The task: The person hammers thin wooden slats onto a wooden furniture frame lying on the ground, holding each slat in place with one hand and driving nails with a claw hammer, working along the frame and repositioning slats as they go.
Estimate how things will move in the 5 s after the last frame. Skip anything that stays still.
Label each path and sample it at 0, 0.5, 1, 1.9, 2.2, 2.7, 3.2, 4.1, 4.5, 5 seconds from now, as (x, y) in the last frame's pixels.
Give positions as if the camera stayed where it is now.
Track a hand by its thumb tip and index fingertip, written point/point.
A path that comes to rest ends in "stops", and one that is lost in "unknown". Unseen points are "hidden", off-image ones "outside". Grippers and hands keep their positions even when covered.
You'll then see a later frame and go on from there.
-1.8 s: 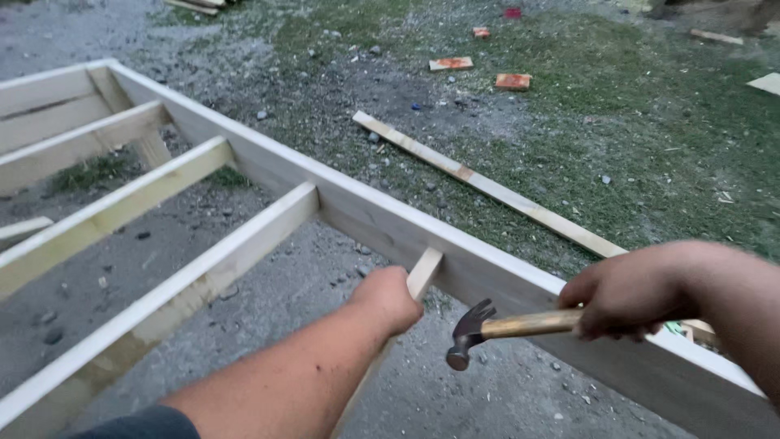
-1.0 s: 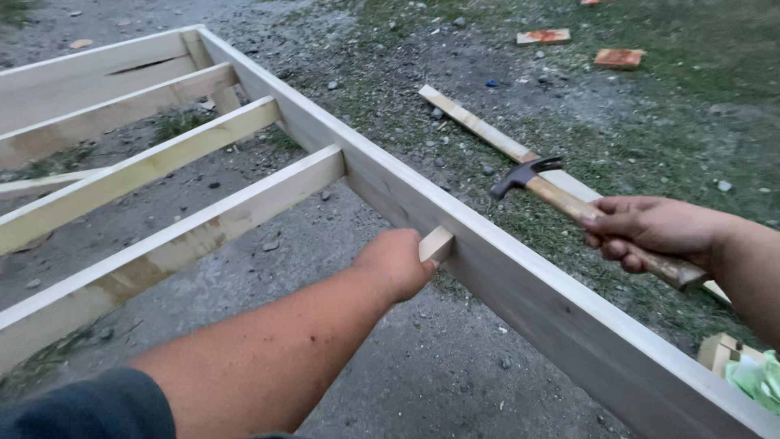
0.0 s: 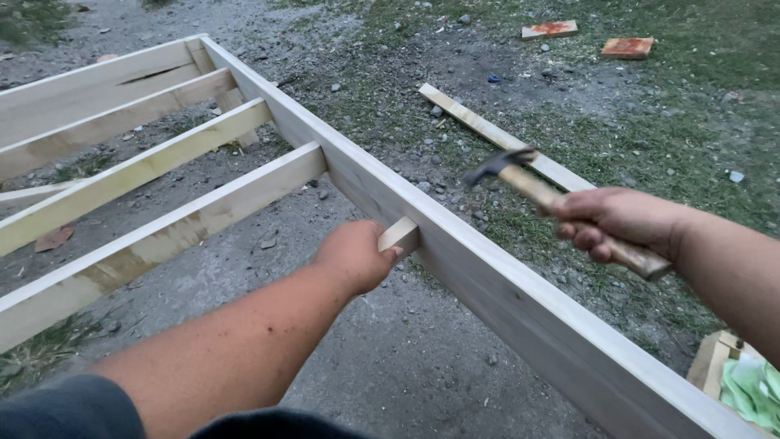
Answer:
claw hammer with wooden handle: (552, 202) (592, 175) (576, 191) (556, 204) (542, 224) (541, 182) (530, 195) (513, 218) (537, 211) (533, 229)
left hand: (396, 254)/(383, 246) (397, 253)/(382, 247) (397, 255)/(384, 248) (398, 252)/(386, 248) (401, 254)/(387, 248) (399, 253)/(386, 247) (395, 252)/(382, 248) (394, 256)/(381, 246) (399, 244)/(366, 197) (426, 243)/(366, 189)
right hand: (555, 202)/(548, 217) (579, 175)/(568, 190) (568, 195)/(566, 210) (566, 205)/(556, 220) (558, 212)/(551, 223) (536, 190)/(538, 202) (523, 228)/(530, 223) (513, 235)/(521, 230) (527, 203)/(516, 225) (527, 220)/(520, 240)

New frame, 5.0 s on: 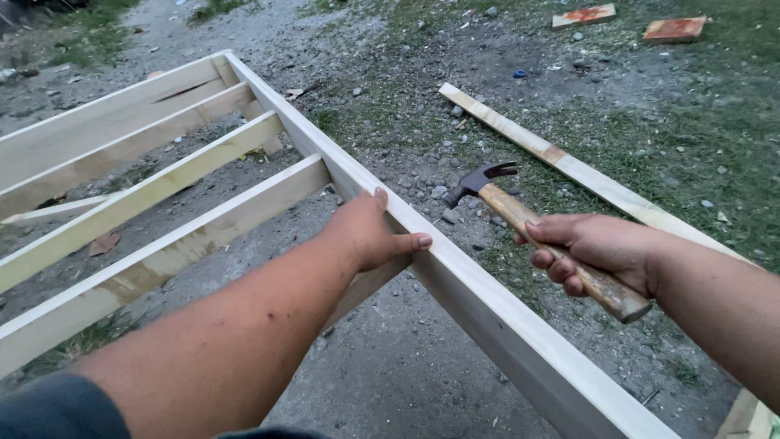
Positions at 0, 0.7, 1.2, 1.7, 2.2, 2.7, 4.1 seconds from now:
claw hammer with wooden handle: (536, 232) (571, 187) (530, 236) (557, 201) (588, 194) (530, 239) (544, 243)
left hand: (427, 246)/(371, 193) (421, 242)/(365, 184) (420, 243)/(364, 185) (420, 238)/(366, 182) (423, 243)/(366, 186) (421, 240)/(366, 183) (441, 239)/(384, 185)
right hand: (529, 222)/(523, 243) (557, 191)/(549, 205) (543, 205)/(534, 226) (550, 198)/(542, 214) (571, 194)/(561, 204) (539, 208)/(533, 227) (512, 228)/(519, 243)

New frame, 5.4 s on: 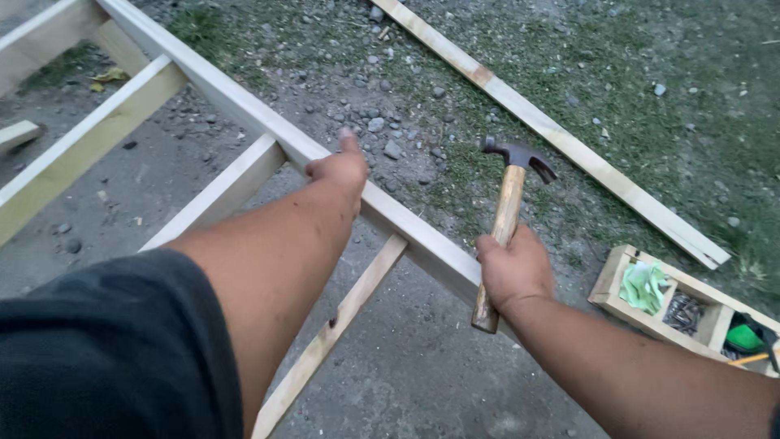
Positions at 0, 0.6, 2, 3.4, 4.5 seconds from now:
claw hammer with wooden handle: (505, 223) (501, 224) (493, 221) (494, 208) (516, 221)
left hand: (348, 136)/(307, 177) (334, 147)/(321, 172) (315, 144)/(307, 163) (363, 237)/(363, 249) (278, 121)/(308, 170)
right hand: (485, 240)/(499, 240) (481, 241)/(497, 243) (468, 237)/(487, 235) (472, 225)/(482, 229) (501, 222)/(497, 232)

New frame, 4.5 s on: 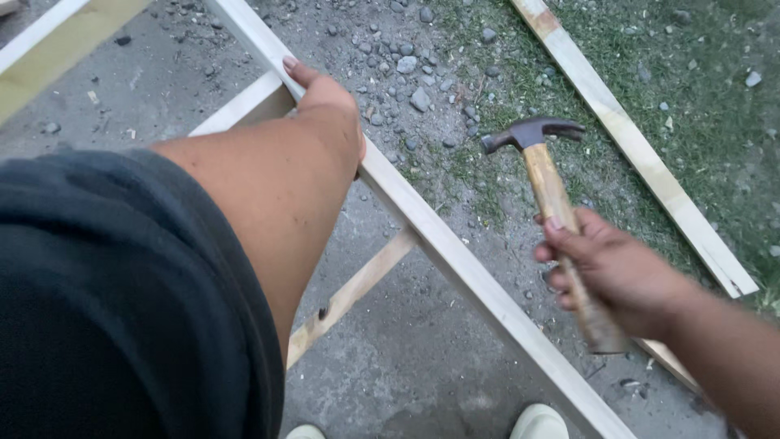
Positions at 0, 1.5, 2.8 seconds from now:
claw hammer with wooden handle: (563, 223) (644, 159) (550, 240)
right hand: (546, 224)/(537, 230) (616, 170)/(596, 180) (553, 238)/(548, 254)

